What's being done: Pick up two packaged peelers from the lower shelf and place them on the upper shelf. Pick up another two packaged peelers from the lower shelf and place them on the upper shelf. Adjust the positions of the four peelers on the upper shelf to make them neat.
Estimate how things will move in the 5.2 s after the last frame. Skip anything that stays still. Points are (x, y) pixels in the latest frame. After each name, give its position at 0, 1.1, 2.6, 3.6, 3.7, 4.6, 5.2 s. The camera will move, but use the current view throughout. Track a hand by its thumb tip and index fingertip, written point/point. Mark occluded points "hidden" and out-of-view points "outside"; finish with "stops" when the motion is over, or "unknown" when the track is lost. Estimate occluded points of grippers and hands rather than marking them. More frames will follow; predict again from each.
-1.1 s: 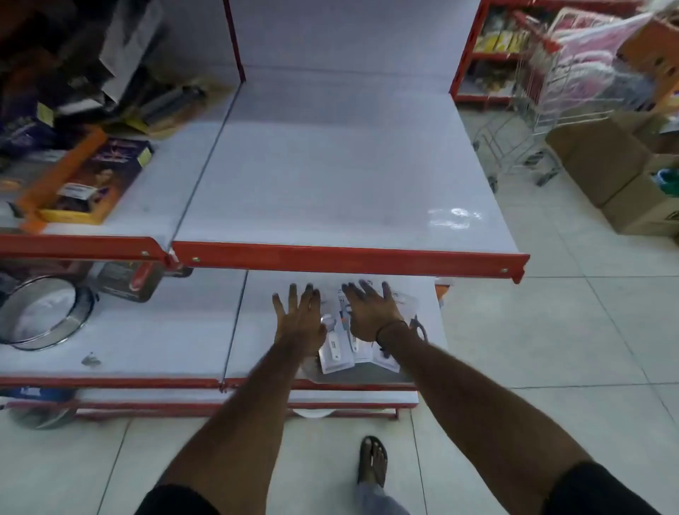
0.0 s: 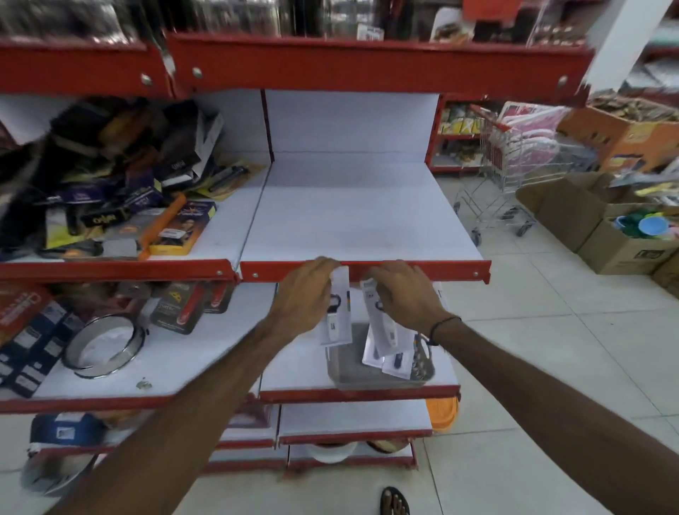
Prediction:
packaged white-handled peeler: (336, 308) (303, 245) (302, 238) stops
packaged white-handled peeler: (381, 316) (340, 244) (344, 236) stops
packaged dark-handled peeler: (373, 348) (373, 348) (373, 348) (373, 269) (377, 242) (387, 241) (385, 246)
packaged dark-handled peeler: (400, 358) (400, 358) (400, 358) (408, 278) (417, 246) stops
left hand: (321, 274)/(334, 259) (302, 226)/(306, 213) (389, 322)/(391, 302) (364, 243)/(382, 224) (362, 208)/(380, 193) (368, 217)/(377, 211) (302, 255)/(305, 226)
right hand: (384, 283)/(366, 271) (338, 217)/(328, 213) (406, 324)/(409, 311) (423, 241)/(414, 233) (431, 206)/(422, 202) (417, 212)/(409, 210) (356, 256)/(346, 228)

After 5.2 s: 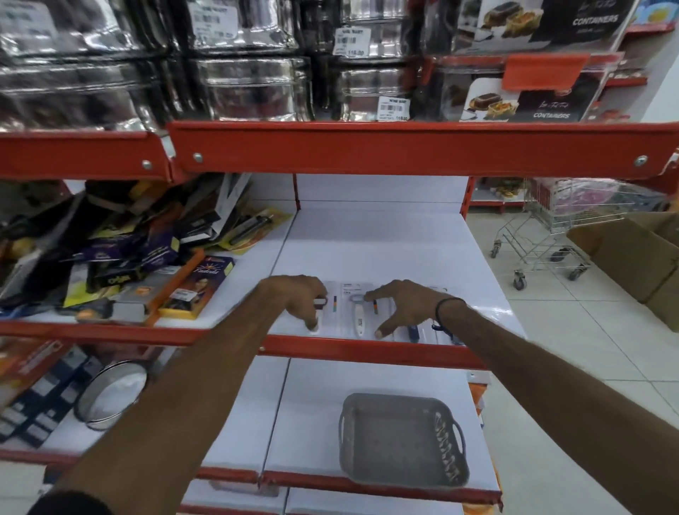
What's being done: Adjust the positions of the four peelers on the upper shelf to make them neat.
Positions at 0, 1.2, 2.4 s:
packaged dark-handled peeler: (410, 322) (392, 314) (398, 315)
left hand: (314, 328)/(321, 290) (357, 329)/(357, 296) (396, 340)/(391, 310)
right hand: (375, 334)/(365, 296) (399, 334)/(388, 296) (465, 341)/(452, 304)

